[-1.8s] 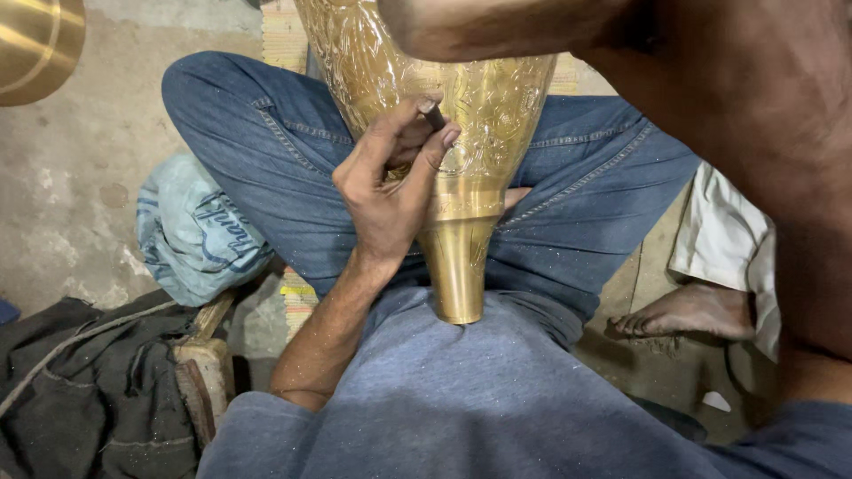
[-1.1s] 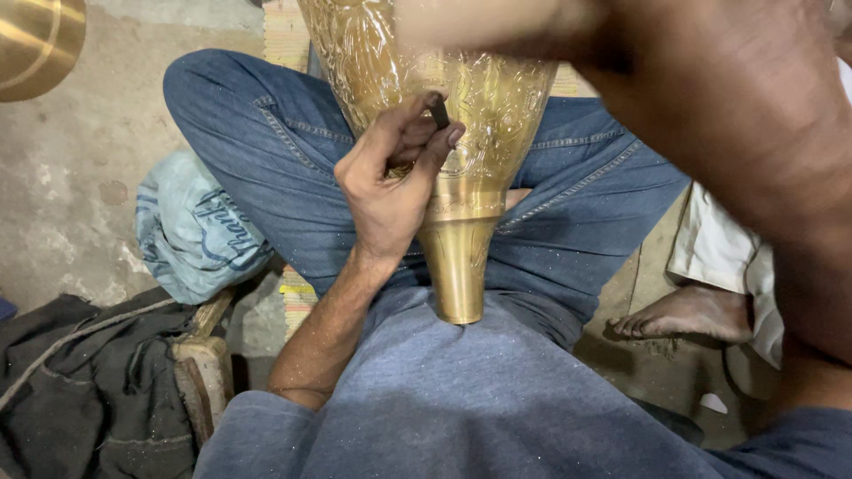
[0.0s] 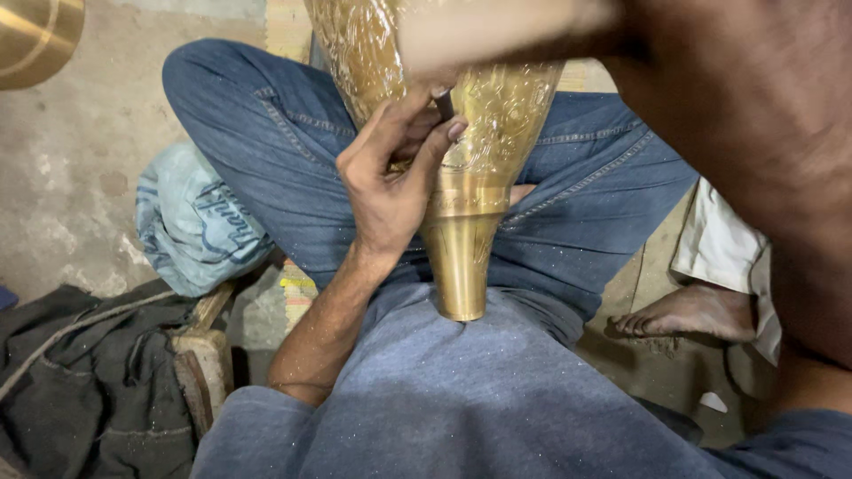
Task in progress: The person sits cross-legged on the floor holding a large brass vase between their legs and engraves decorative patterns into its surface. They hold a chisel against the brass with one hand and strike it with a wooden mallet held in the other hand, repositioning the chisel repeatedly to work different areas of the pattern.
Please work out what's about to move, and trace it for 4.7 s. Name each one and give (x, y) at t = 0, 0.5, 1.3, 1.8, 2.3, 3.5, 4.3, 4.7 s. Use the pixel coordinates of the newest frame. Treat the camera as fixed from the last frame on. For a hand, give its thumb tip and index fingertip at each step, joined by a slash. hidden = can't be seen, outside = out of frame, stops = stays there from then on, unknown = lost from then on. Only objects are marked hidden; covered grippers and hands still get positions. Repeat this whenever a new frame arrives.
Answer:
small dark steel chisel: (445, 105) (442, 108) (439, 110) (437, 121) (432, 122) (424, 121) (423, 136) (424, 130)
wooden stick mallet: (579, 27) (604, 10) (572, 22) (570, 57) (566, 55) (559, 46) (559, 77) (549, 72)
left hand: (453, 129)/(437, 88) (452, 131)/(433, 90) (446, 133)/(429, 95) (445, 136)/(429, 103) (440, 138)/(418, 103) (433, 144)/(417, 109) (428, 147)/(412, 114) (430, 149)/(414, 129)
right hand: (607, 26)/(610, 4) (584, 37)/(608, 8) (576, 35)/outside (595, 44)/(599, 12) (567, 62)/(577, 5) (563, 71)/(563, 43) (579, 73)/(576, 54) (574, 59)/(564, 44)

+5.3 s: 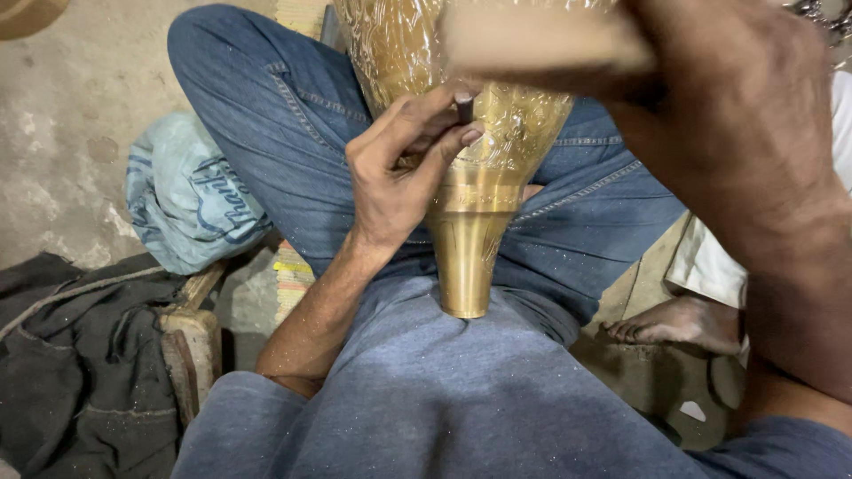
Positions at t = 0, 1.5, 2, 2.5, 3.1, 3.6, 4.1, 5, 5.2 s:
small dark steel chisel: (465, 109) hidden (457, 117) (451, 123) (456, 120) (457, 123) (458, 127) (462, 132) (462, 134)
wooden stick mallet: (619, 51) (617, 74) (617, 63) (616, 73) (623, 53) (623, 59) (610, 79) (635, 79) (615, 102)
left hand: (466, 134)/(455, 95) (460, 141)/(451, 100) (457, 142)/(446, 98) (453, 144)/(443, 96) (452, 145)/(447, 101) (453, 149)/(446, 101) (453, 152)/(448, 107) (453, 155)/(453, 115) (456, 158)/(458, 116)
right hand: (640, 79)/(646, 47) (606, 73)/(626, 47) (606, 81)/(620, 55) (602, 67)/(615, 54) (620, 88)/(615, 68) (601, 95)/(617, 67) (591, 97)/(624, 75) (598, 97)/(618, 84) (615, 98)/(624, 92)

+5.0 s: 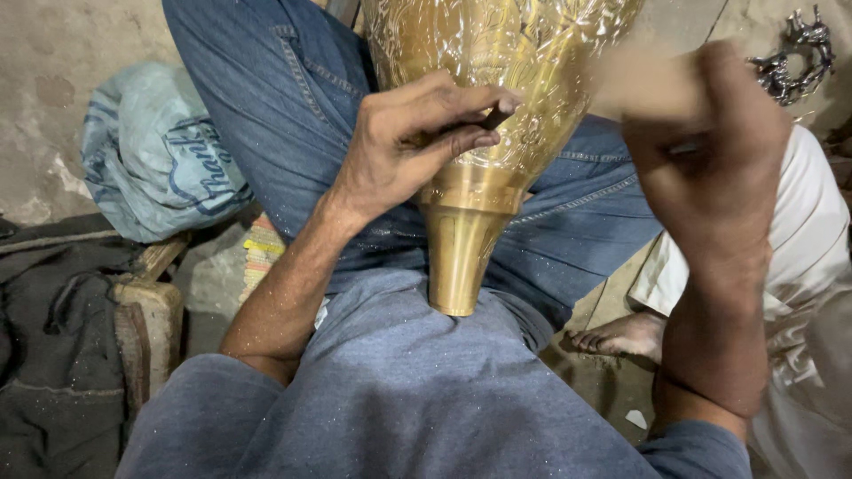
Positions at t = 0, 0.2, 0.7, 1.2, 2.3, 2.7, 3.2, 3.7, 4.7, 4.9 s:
small dark steel chisel: (497, 117) (496, 119) (494, 124) (494, 128) (494, 132) (500, 134) (491, 133) (304, 45) (333, 52) (335, 54)
wooden stick mallet: (676, 90) (648, 111) (648, 117) (644, 125) (626, 145) (674, 149) (636, 159) (616, 227) (619, 241) (619, 241)
left hand: (482, 140)/(493, 98) (484, 143)/(497, 100) (483, 144)/(501, 99) (486, 147)/(505, 104) (481, 149)/(507, 110) (476, 144)/(511, 111) (468, 141)/(510, 112) (323, 57)/(299, 8) (346, 70)/(331, 30) (348, 69)/(333, 29)
right hand: (635, 103)/(662, 92) (647, 107)/(661, 101) (656, 111)/(666, 101) (651, 120)/(659, 106) (628, 139)/(644, 132) (644, 142)/(657, 136) (652, 153)/(675, 141) (606, 235)/(653, 205) outside outside

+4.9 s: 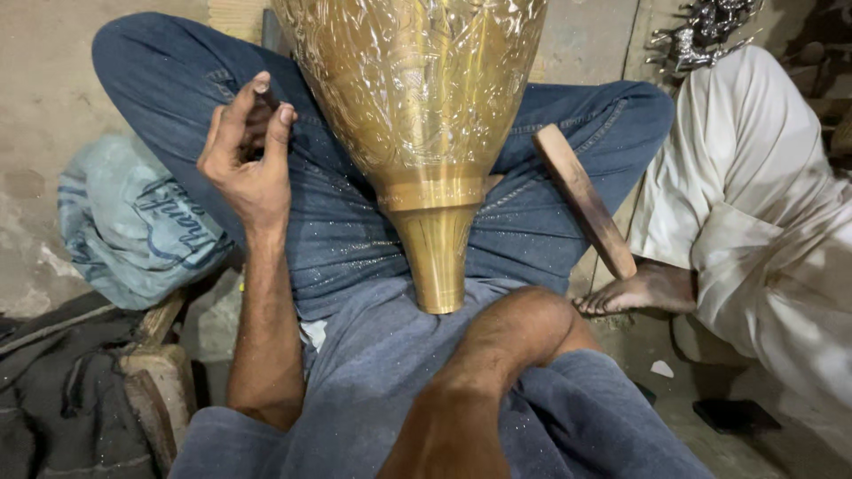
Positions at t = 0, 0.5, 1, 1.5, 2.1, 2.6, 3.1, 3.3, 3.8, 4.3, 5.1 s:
small dark steel chisel: (268, 97) (267, 97) (270, 101) (319, 89) (487, 98) (499, 116) stops
wooden stick mallet: (586, 202) (586, 202) (586, 202) (586, 202) (595, 193) (633, 127) (637, 63) (615, 65) (638, 65) (649, 60) (627, 68)
large engraved brass vase: (415, 59) (415, 59) (415, 59) (429, 72) (437, 63) stops
left hand: (285, 106)/(258, 75) (286, 107)/(260, 79) (290, 112)/(262, 83) (347, 105)/(316, 70) (485, 122)/(488, 83) (501, 132)/(508, 92) (490, 134)/(497, 91) (488, 132)/(492, 94) (498, 129)/(497, 94) (492, 134)/(498, 93) (492, 138)/(495, 96)
right hand: outside (436, 439)/(415, 430) (563, 451)/(531, 419) (523, 175)/(537, 142) (578, 213)/(619, 189) (604, 140)/(648, 100) (627, 91)/(664, 57) (644, 86)/(665, 68) (665, 87)/(665, 68) (655, 81)/(660, 54) (621, 88)/(648, 66)

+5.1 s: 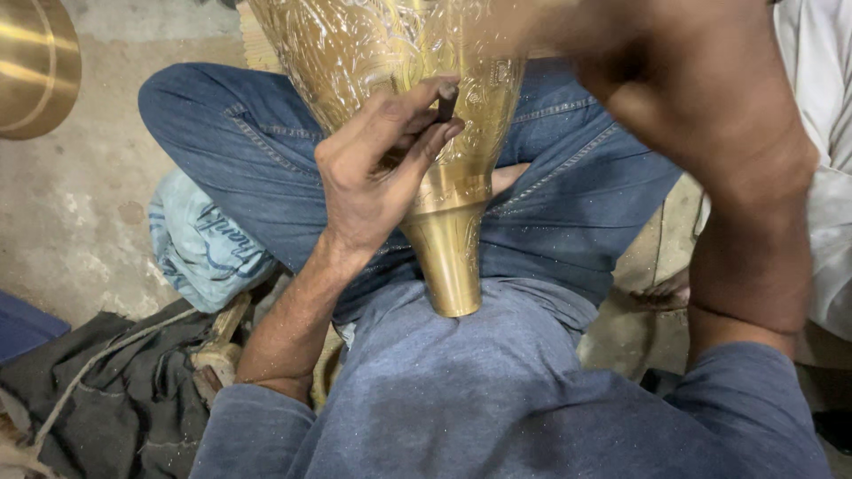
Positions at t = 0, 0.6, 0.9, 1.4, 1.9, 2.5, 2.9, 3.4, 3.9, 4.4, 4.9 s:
small dark steel chisel: (446, 104) (446, 109) (446, 107) (444, 109) (354, 81) (448, 95) (451, 98) (409, 68) (468, 88) (465, 87) (458, 96)
wooden stick mallet: (592, 27) (593, 45) (615, 31) (570, 44) (606, 60) (602, 55) (714, 19) (630, 58) (632, 60) (648, 44) (595, 81)
left hand: (451, 132)/(437, 87) (448, 135)/(436, 88) (446, 136)/(436, 99) (440, 139)/(433, 93) (382, 102)/(359, 60) (449, 122)/(444, 69) (452, 125)/(447, 72) (433, 104)/(424, 55) (462, 118)/(466, 63) (459, 121)/(461, 64) (449, 117)/(452, 63)
right hand: (595, 51)/(618, 19) (617, 66)/(606, 39) (601, 66)/(606, 42) (560, 63)/(595, 17) (585, 66)/(608, 49) (600, 66)/(610, 31) (629, 32)/outside (605, 65)/(632, 42) (608, 63)/(638, 14) (589, 73)/(610, 56) (596, 89)/(605, 74)

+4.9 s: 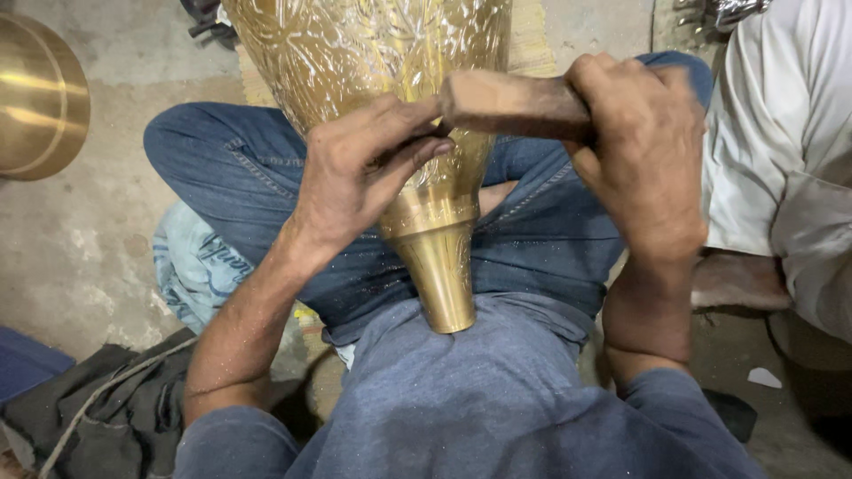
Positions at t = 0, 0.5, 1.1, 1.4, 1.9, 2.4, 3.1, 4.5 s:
small dark steel chisel: (442, 128) (387, 107) (341, 115) (298, 152) (362, 135) (396, 119) (407, 119) (388, 128)
wooden stick mallet: (566, 109) (545, 146) (542, 124) (540, 123) (541, 121) (539, 120) (574, 52) hidden
left hand: (436, 146)/(435, 99) (397, 121)/(376, 87) (363, 126)/(324, 92) (321, 159)/(283, 130) (375, 151)/(345, 113) (407, 142)/(389, 103) (413, 145)/(399, 98) (405, 151)/(376, 115)
right hand: (571, 115)/(577, 101) (536, 154)/(555, 132) (534, 135)/(552, 122) (533, 134)/(551, 122) (532, 133)/(551, 121) (532, 135)/(552, 124) (556, 31)/(586, 19) unknown

